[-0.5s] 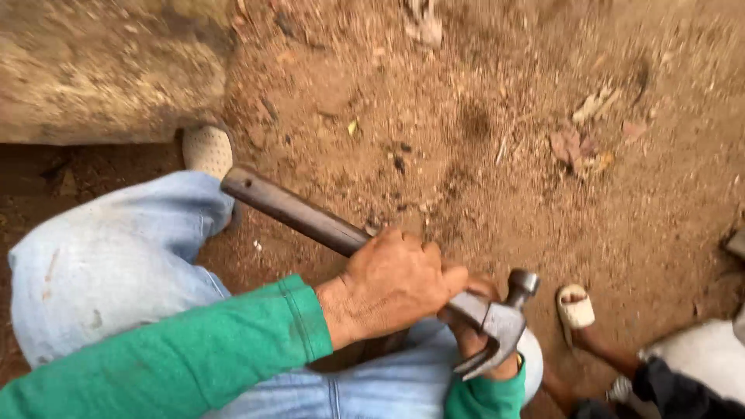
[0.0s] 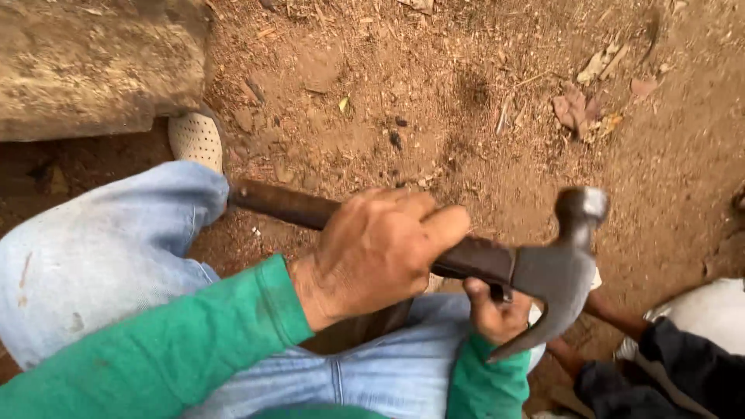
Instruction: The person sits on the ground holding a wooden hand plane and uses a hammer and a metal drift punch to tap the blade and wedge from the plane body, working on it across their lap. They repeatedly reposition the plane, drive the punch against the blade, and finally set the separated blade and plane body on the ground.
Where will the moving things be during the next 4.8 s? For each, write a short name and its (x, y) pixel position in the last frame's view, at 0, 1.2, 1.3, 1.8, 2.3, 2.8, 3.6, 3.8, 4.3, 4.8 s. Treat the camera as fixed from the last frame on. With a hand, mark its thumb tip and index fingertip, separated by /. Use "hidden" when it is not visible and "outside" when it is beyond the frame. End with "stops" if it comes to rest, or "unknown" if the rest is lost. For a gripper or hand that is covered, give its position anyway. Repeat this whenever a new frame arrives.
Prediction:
claw hammer with wooden handle: (431, 247) (423, 262) (368, 244) (419, 263) (403, 235) (401, 243) (411, 237) (409, 238) (414, 241) (408, 240)
wooden-handled chisel: (502, 292) (483, 269) (481, 269) (468, 266) (434, 210) (413, 219) (422, 252) stops
small dark wood piece: hidden hidden hidden (487, 301) (516, 266) (497, 251) (489, 252) (484, 253) (488, 263) (482, 254)
left hand: (440, 250)/(440, 245) (434, 270)/(445, 261) (427, 265)/(436, 259) (457, 267)/(444, 270) (435, 227)/(444, 214) (436, 268)/(426, 245) (444, 241)/(433, 238) (445, 241)/(436, 234) (449, 251)/(443, 235) (443, 244)/(436, 233)
right hand: (465, 287)/(481, 259) (462, 292)/(448, 275) (458, 295)/(443, 283) (447, 301)/(465, 284) (554, 275)/(535, 243) (520, 258)/(513, 242) (519, 263)/(502, 238) (508, 268)/(500, 242) (498, 276)/(507, 262) (492, 268)/(496, 249)

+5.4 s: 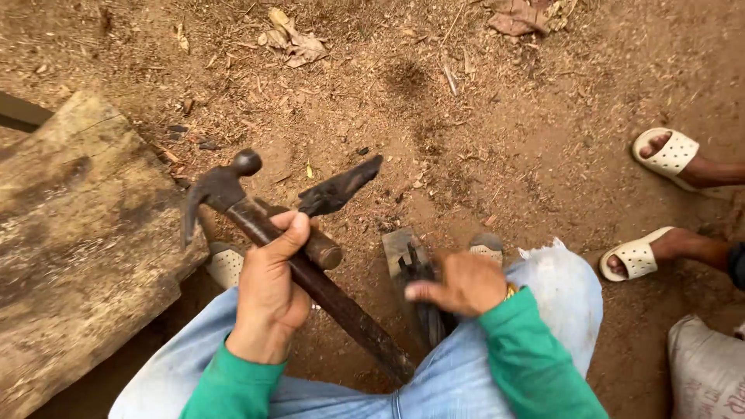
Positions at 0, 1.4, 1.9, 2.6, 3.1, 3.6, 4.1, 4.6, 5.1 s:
claw hammer with wooden handle: (297, 265) (266, 280) (291, 302) (286, 346) (300, 337) (369, 335) (319, 257) (333, 211) (353, 192)
wooden-handled chisel: (297, 233) (258, 252) (295, 279) (286, 317) (308, 314) (385, 306) (415, 189) (415, 177) (423, 176)
small dark wood piece: (340, 187) (297, 203) (322, 222) (376, 283) (377, 271) (379, 260) (380, 249) stops
long dark wood slab: (426, 303) (416, 157) (434, 163) stops
left hand: (303, 218)/(308, 217) (264, 245)/(262, 241) (293, 261)/(294, 255) (281, 302)/(275, 287) (306, 295)/(305, 281) (380, 294)/(384, 289) (322, 225)/(320, 226) (347, 195)/(331, 173) (357, 195)/(354, 177)
right hand: (412, 292)/(450, 269) (393, 137)/(401, 138) (362, 232)/(338, 211) (370, 276)/(361, 256) (367, 258)/(355, 234) (383, 287)/(362, 261) (406, 214)/(415, 207) (404, 203)/(420, 198) (408, 197)/(421, 192)

